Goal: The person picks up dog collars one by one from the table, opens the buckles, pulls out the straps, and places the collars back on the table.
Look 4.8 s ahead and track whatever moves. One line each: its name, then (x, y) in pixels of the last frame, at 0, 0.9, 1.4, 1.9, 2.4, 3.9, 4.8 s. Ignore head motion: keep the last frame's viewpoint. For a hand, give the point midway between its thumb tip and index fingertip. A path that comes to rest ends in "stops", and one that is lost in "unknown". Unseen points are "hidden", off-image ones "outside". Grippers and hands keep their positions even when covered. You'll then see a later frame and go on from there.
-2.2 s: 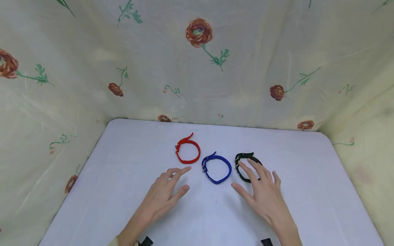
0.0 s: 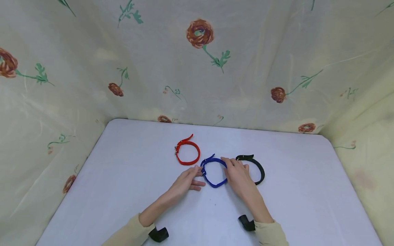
blue dog collar: (215, 172) (212, 177) (212, 184) (209, 190) (207, 192) (209, 199) (215, 203)
left hand: (208, 165) (207, 170) (207, 175) (204, 181) (203, 181) (210, 186) (209, 186)
right hand: (229, 161) (226, 165) (226, 173) (223, 180) (221, 180) (210, 184) (216, 187)

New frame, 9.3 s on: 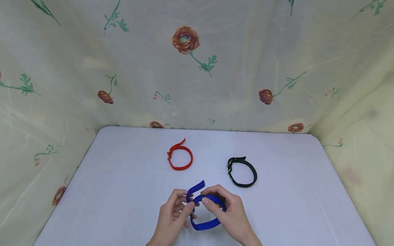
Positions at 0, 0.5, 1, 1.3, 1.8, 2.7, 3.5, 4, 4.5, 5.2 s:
blue dog collar: (205, 210) (200, 209) (195, 210) (196, 211) (196, 211) (196, 213) (196, 215) stops
left hand: (201, 193) (201, 191) (204, 198) (205, 203) (206, 202) (205, 198) (204, 195) (204, 194) (201, 190) (202, 192)
right hand: (210, 190) (211, 190) (205, 196) (204, 202) (205, 200) (204, 199) stops

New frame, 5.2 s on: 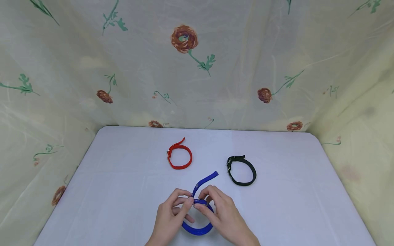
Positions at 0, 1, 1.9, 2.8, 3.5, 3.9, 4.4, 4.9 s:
right hand: (204, 195) (209, 190) stops

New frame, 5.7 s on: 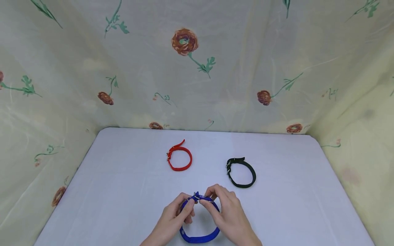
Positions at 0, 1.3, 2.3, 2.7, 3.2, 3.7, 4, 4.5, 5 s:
blue dog collar: (199, 219) (200, 221) (200, 233) (202, 225) (207, 189) (207, 183) (205, 187) (205, 189) (205, 193)
left hand: (203, 195) (203, 196) (192, 188) (172, 179) (156, 174) (156, 173) (156, 175) (160, 179) (161, 183)
right hand: (209, 193) (209, 194) (221, 180) (238, 173) (268, 162) (270, 165) (261, 174) (258, 181) (257, 185)

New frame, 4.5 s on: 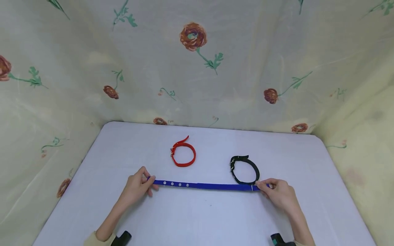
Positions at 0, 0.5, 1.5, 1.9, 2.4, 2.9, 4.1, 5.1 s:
left hand: (164, 175) (164, 178) (162, 179) (162, 179) (181, 173) (210, 167) (233, 158) (234, 163)
right hand: (261, 179) (260, 184) (263, 184) (263, 187) (265, 184) (269, 172) (257, 159) (255, 161)

